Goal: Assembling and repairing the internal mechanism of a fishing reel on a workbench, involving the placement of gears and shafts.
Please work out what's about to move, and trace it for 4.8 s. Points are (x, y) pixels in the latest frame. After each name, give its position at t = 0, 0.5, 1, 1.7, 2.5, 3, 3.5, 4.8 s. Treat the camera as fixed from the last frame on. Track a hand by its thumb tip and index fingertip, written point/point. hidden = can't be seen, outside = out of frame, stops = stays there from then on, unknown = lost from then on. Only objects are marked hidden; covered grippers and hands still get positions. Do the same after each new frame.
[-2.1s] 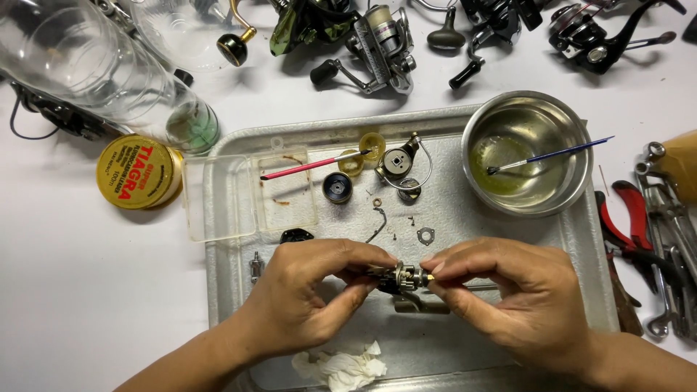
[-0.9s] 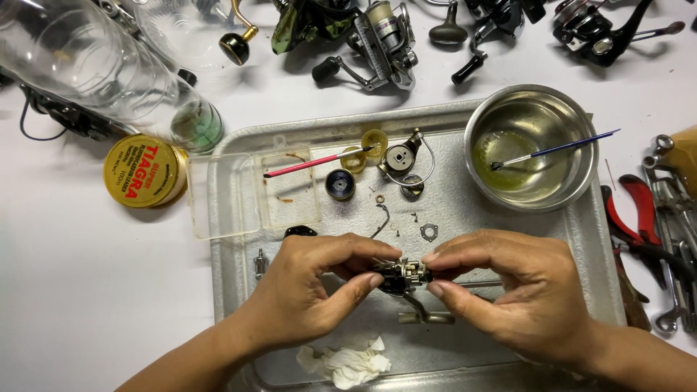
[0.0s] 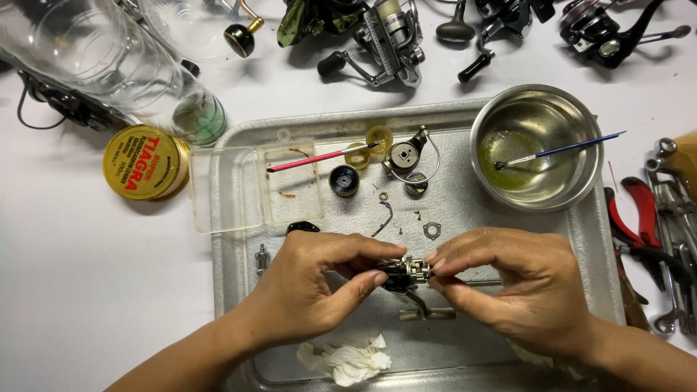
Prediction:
black fishing reel body with gold foot and shaft: (401, 275) (402, 273) (394, 266) (395, 262) (389, 260) (390, 259) (392, 258) (401, 269)
left hand: (382, 275)/(401, 254) (386, 280)/(392, 265) (378, 256)/(380, 253) (386, 264)/(385, 255) (379, 252)/(379, 245) (378, 251)/(378, 244) (377, 250)/(378, 243) (386, 260)/(386, 254)
right hand: (432, 286)/(439, 274) (437, 289)/(444, 278) (433, 279)/(437, 253) (431, 270)/(440, 247) (431, 272)/(437, 251) (429, 274)/(441, 255) (427, 270)/(439, 256) (424, 286)/(444, 271)

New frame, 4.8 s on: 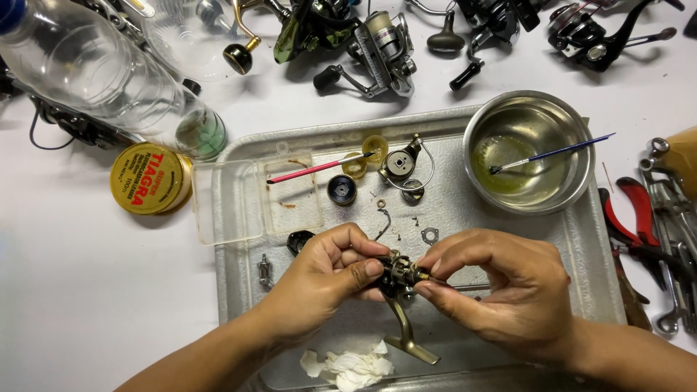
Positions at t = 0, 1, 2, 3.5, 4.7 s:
black fishing reel body with gold foot and shaft: (396, 274) (398, 275) (393, 269) (403, 280) (408, 290)
left hand: (383, 266)/(383, 260) (384, 266)/(382, 259) (379, 260)/(376, 256) (371, 276)/(379, 279) (403, 310)/(393, 295)
right hand: (418, 291)/(437, 275) (420, 295)/(445, 280) (416, 283)/(423, 267) (420, 302)/(432, 288) (425, 312)/(435, 286)

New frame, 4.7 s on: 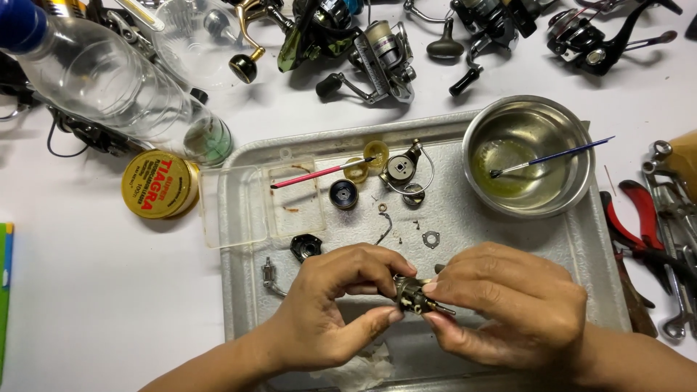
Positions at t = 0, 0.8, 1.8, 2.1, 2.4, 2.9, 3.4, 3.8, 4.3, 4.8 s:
black fishing reel body with gold foot and shaft: (407, 293) (404, 296) (398, 302) (398, 312) (396, 312) (395, 313) (396, 314) (396, 309) (392, 283) (396, 284)
left hand: (402, 312)/(393, 297) (394, 301)/(375, 290) (395, 298)/(390, 285) (396, 304)/(397, 293) (395, 301)/(396, 293) (393, 299)/(394, 291) (394, 300)/(395, 294) (396, 298)/(394, 291) (388, 278)/(383, 264) (389, 282)/(386, 270)
right hand: (423, 314)/(434, 289) (416, 312)/(428, 291) (422, 302)/(421, 291) (419, 313)/(419, 309) (418, 308)/(420, 308) (421, 306)/(419, 308) (416, 309)/(420, 311) (415, 307)/(418, 305) (418, 295)/(414, 273) (420, 292)/(417, 276)

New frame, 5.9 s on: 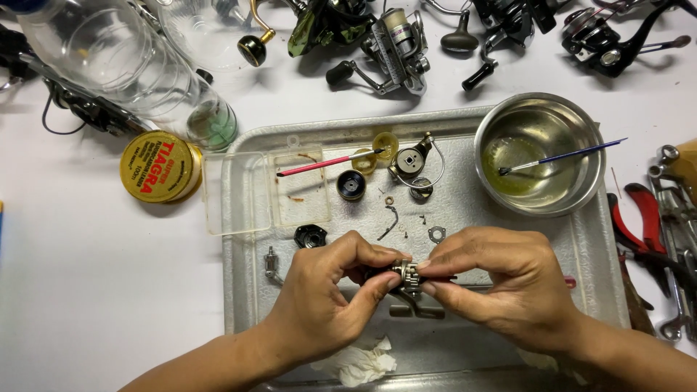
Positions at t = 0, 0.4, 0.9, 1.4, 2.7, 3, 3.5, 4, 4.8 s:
black fishing reel body with gold foot and shaft: (402, 277) (406, 273) (406, 278) (407, 275) (410, 281) (407, 287) stops
left hand: (399, 279)/(387, 271) (399, 280)/(389, 268) (401, 287)/(381, 277) (405, 286)/(387, 270) (399, 279)/(402, 254) (397, 279)/(403, 260) (395, 279)/(405, 261) (398, 282)/(405, 267) (397, 283)/(403, 272)
right hand: (425, 291)/(421, 272) (430, 280)/(423, 262) (430, 285)/(425, 268) (430, 289)/(428, 269) (430, 284)/(435, 256) (428, 286)/(431, 260) (425, 299)/(423, 281) (420, 308)/(424, 281) (418, 309)/(428, 283)

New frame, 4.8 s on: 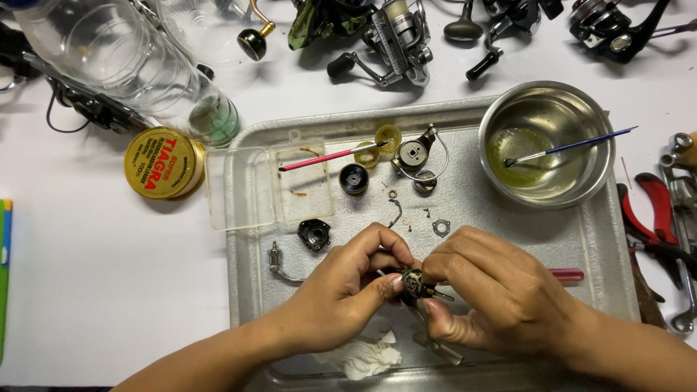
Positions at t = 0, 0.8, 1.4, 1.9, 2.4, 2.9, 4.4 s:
black fishing reel body with gold foot and shaft: (412, 286) (412, 287) (410, 306) (409, 313) (410, 313) (410, 314) (418, 306)
left hand: (401, 278)/(407, 267) (400, 278)/(409, 264) (404, 294)/(417, 283) (409, 301)/(418, 292) (409, 302)/(417, 291) (410, 303)/(415, 293) (411, 296)/(419, 282)
right hand: (423, 305)/(433, 278) (423, 310)/(436, 276) (430, 299)/(424, 294) (426, 307)/(428, 308) (426, 299)/(426, 306) (428, 303)/(427, 308) (435, 289)/(430, 287)

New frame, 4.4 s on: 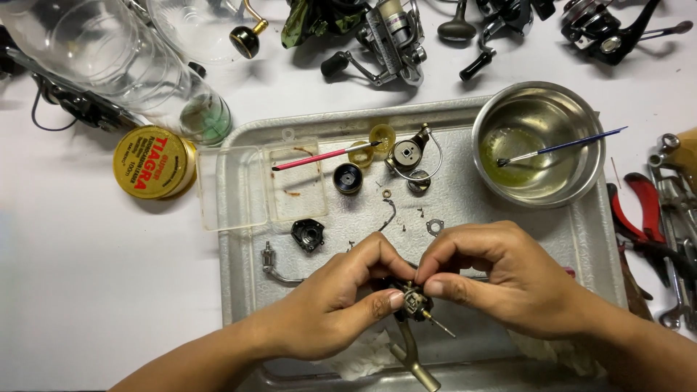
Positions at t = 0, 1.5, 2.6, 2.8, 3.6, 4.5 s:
black fishing reel body with gold foot and shaft: (409, 305) (400, 264) (385, 239) (384, 245) (340, 206) (330, 201)
left hand: (402, 295)/(410, 280) (389, 269)/(378, 264) (373, 242)/(383, 215) (373, 248)/(374, 223) (317, 206)/(313, 186) (309, 208)/(298, 183)
right hand: (425, 288)/(421, 286) (424, 270)/(426, 250) (424, 253)/(432, 237) (426, 252)/(436, 232) (474, 218)/(486, 200) (480, 211)/(491, 199)

